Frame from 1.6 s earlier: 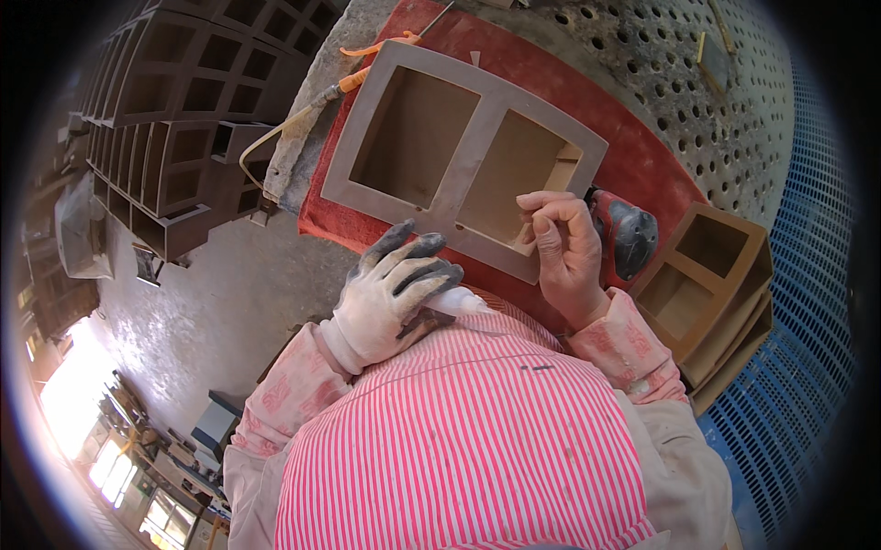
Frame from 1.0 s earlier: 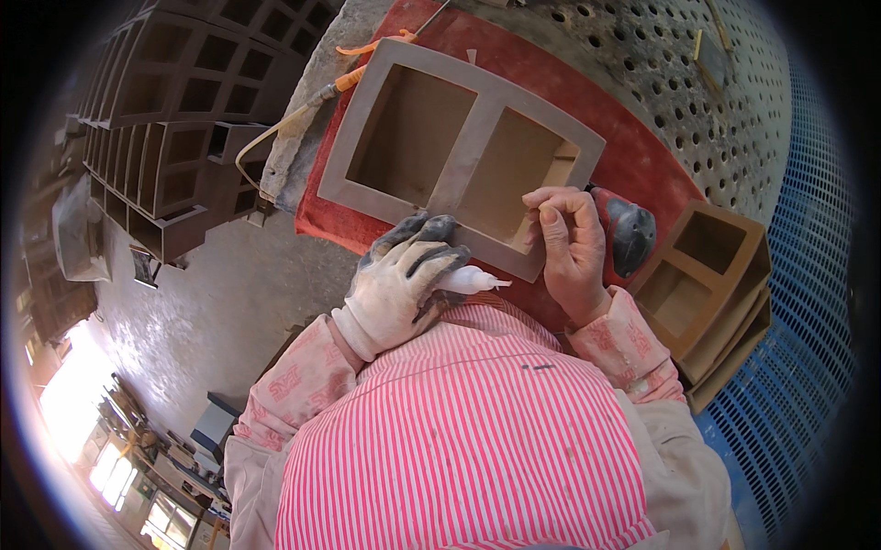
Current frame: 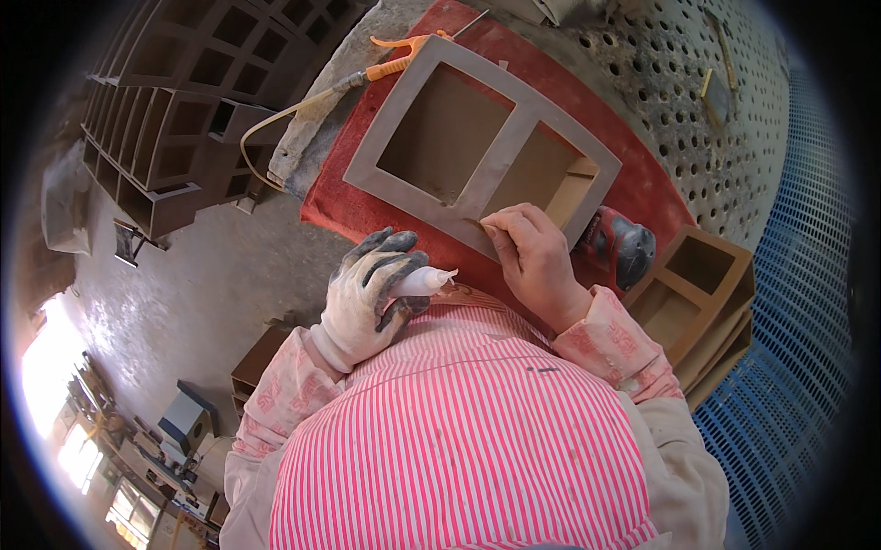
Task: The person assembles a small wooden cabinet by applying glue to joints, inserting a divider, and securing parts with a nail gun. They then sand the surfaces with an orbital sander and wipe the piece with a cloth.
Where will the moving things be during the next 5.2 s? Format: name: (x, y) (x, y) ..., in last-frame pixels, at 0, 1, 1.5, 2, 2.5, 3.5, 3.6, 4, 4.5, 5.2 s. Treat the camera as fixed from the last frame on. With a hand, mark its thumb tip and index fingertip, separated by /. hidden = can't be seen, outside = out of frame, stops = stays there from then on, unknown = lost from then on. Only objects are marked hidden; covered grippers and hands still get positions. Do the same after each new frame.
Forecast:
small white glue bottle: (420, 282) (450, 289) (465, 270) (444, 260) (447, 262) (333, 74) (338, 33) outside outside outside
left hand: (412, 302)/(421, 261) (420, 307)/(447, 265) (424, 289)/(460, 242) (432, 283)/(425, 251) (437, 283)/(426, 257) (330, 115)/(322, 83) (338, 67)/(329, 42) outside outside (361, 178)/(376, 151)
right hand: (491, 232)/(490, 226) (522, 185)/(532, 189) (561, 191)/(557, 206) (554, 194)/(554, 207) (550, 196)/(552, 211) (539, 200)/(544, 207) (535, 199)/(543, 207) (537, 204)/(545, 208) (527, 205)/(537, 212) (547, 181)/(552, 188)

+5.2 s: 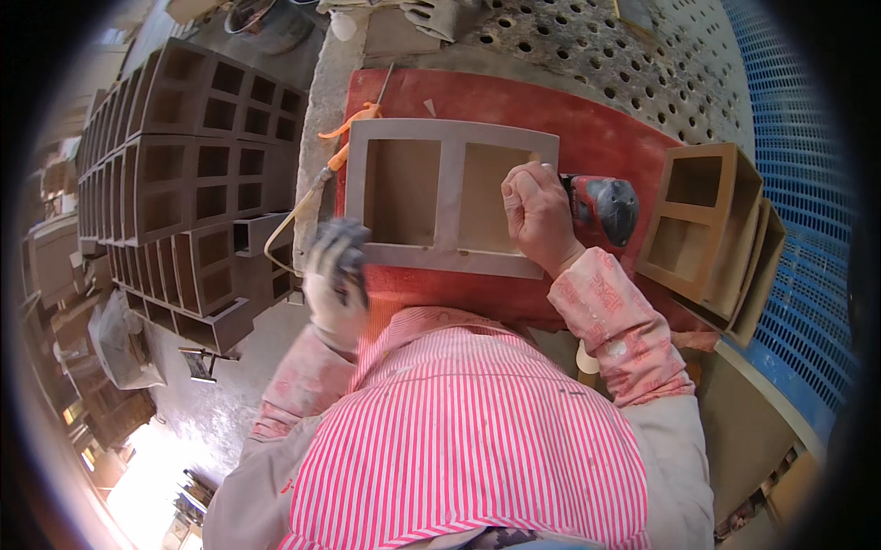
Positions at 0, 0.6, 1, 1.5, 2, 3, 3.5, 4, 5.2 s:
wooden cabinet box with two openings: (452, 195) (452, 195) (452, 195) (452, 195) (452, 195) (452, 195) (429, 232) (374, 250) (399, 247)
left hand: (356, 255)/(357, 231) (414, 276)/(377, 224) (433, 274)/(404, 219) (477, 297)/(489, 252) (346, 316)/(347, 306) (382, 131)/(378, 97) (387, 215)/(373, 198) (393, 291)/(388, 287) (459, 298)/(446, 301)
right hand: (503, 186)/(511, 190) (497, 180)/(513, 188) (498, 177)/(513, 187) (496, 173)/(509, 184) (506, 174)/(511, 182) (537, 263)/(546, 247) (568, 224)/(594, 196) (555, 114)/(557, 76) outside

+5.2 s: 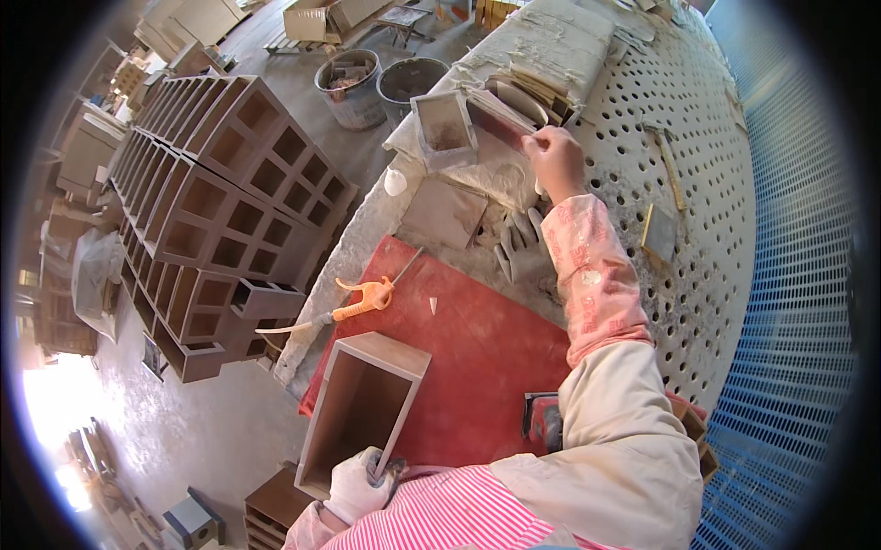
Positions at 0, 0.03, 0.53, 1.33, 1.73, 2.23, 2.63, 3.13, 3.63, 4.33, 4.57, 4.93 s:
reddish tray of sandpaper pieces: (515, 115) (515, 115) (515, 115) (515, 115) (515, 115) (523, 130) (559, 130) (630, 233) (604, 237) (599, 238) (597, 230) (597, 230)
left hand: (395, 466)/(385, 463) (395, 466)/(385, 462) (399, 466)/(383, 466) (399, 462)/(382, 465) (387, 466)/(378, 459) (392, 463)/(375, 463) (396, 461)/(376, 465) (391, 456)/(379, 457) (384, 451)/(373, 453) (388, 458)/(375, 459) stops
right hand: (530, 147)/(531, 137) (521, 150)/(519, 137) (527, 150)/(532, 145) (520, 160)/(525, 159) (539, 157)/(555, 133) (516, 160)/(539, 111) (564, 153)/(577, 118) (598, 243)/(622, 228) (598, 244)/(610, 235) (589, 227)/(600, 214) (559, 236)/(610, 193) (600, 229)/(622, 184)

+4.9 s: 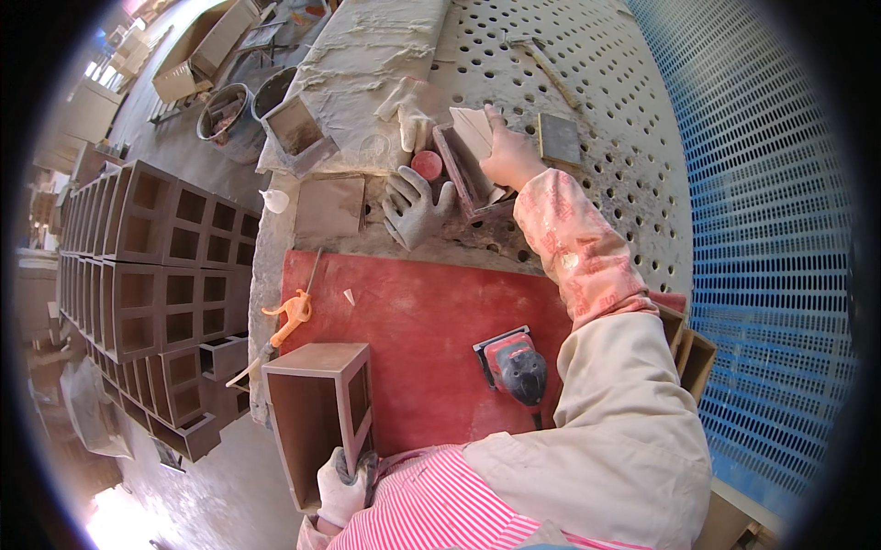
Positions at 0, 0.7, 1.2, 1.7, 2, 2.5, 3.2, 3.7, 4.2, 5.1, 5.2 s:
wooden cabinet box with two openings: (321, 419) (320, 421) (325, 425) (313, 446) (306, 457) (312, 456) (313, 452) (311, 460) stops
flat metal scraper blade: hidden hidden hidden hidden hidden hidden (423, 247) (412, 346) (378, 428) stops
left hand: (369, 458)/(362, 457) (368, 456)/(359, 459) (377, 455)/(363, 459) (307, 470)/(313, 466) (303, 482)/(309, 476) (319, 475)/(322, 470) (326, 467)/(328, 460) (316, 477)/(307, 462) (320, 477)/(312, 461) stops
right hand: (488, 159)/(495, 106) (479, 179)/(476, 178) (471, 168)/(480, 162) (487, 157)/(495, 148) (495, 144)/(502, 138) (486, 148)/(491, 139) (440, 244)/(430, 237) (411, 353)/(409, 348) (378, 428)/(390, 429) (377, 422)/(387, 419) (376, 422)/(387, 419)

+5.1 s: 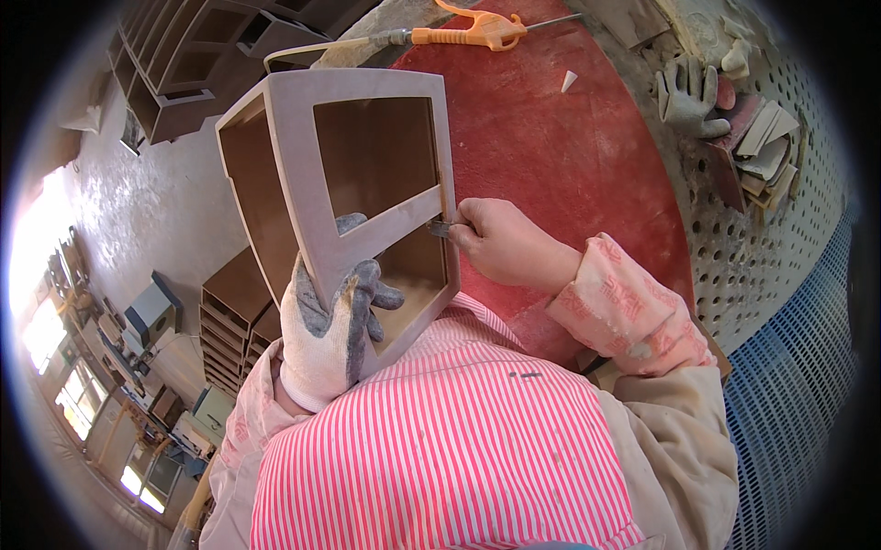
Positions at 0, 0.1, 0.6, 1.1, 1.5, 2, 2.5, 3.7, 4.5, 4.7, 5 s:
wooden cabinet box with two openings: (344, 223) (345, 221) (348, 222) (347, 223) (347, 223) (346, 221) (343, 220) (313, 250) (397, 229) (395, 218) (395, 219)
red and black palm sander: (621, 299) (621, 299) (621, 299) (621, 299) (621, 299) hidden hidden (623, 292) (486, 285) (473, 277) (462, 270)
flat metal scraper blade: (442, 228) (441, 228) (442, 224) (443, 228) (444, 223) (443, 157) (439, 177) (599, 133) stops
left hand: (366, 267)/(352, 229) (367, 269)/(353, 230) (369, 264)/(360, 230) (374, 265)/(362, 231) (372, 264)/(362, 230) (375, 272)/(360, 228) (376, 275)/(362, 230) (286, 269)/(291, 227) (459, 234)/(442, 215) (453, 220)/(441, 207) (464, 228)/(441, 217)
right hand: (454, 229)/(463, 233) (453, 228)/(463, 233) (455, 223)/(459, 231) (451, 226)/(463, 231) (453, 227)/(460, 230) (460, 164)/(467, 167) (454, 179)/(462, 182) (616, 298)/(665, 284) (474, 306)/(519, 274) (460, 301)/(507, 265) (448, 293)/(500, 253)

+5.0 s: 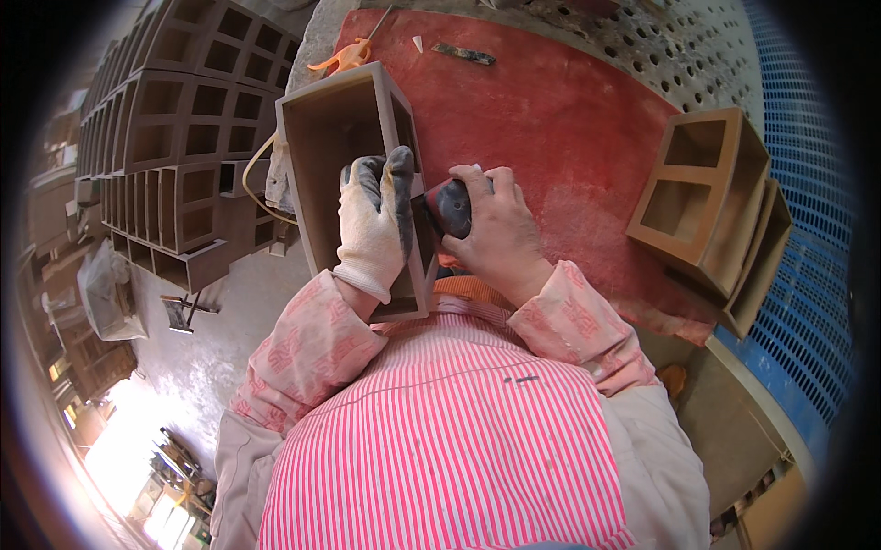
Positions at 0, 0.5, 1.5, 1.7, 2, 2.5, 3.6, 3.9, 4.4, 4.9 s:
wooden cabinet box with two openings: (358, 190) (356, 188) (357, 188) (358, 187) (359, 187) (358, 187) (360, 188) (358, 187) (357, 193) (418, 193)
red and black palm sander: (447, 209) (443, 215) (442, 227) (454, 229) (445, 209) (446, 231) (434, 144) (424, 145) (502, 146) (630, 229)
left hand: (401, 158)/(395, 174) (403, 155)/(400, 175) (399, 152)/(398, 171) (400, 152)/(399, 169) (398, 151)/(400, 173) (401, 151)/(401, 171) (396, 161)/(401, 173) (397, 162)/(400, 173) (400, 194)/(397, 176) (340, 164)/(369, 173)
right hand: (452, 236)/(457, 170) (444, 244)/(450, 177) (445, 254)/(445, 189) (457, 253)/(463, 189) (444, 239)/(453, 171) (451, 259)/(435, 203) (442, 165)/(422, 115) (432, 164)/(412, 117) (507, 160)/(516, 104) (633, 242)/(663, 180)

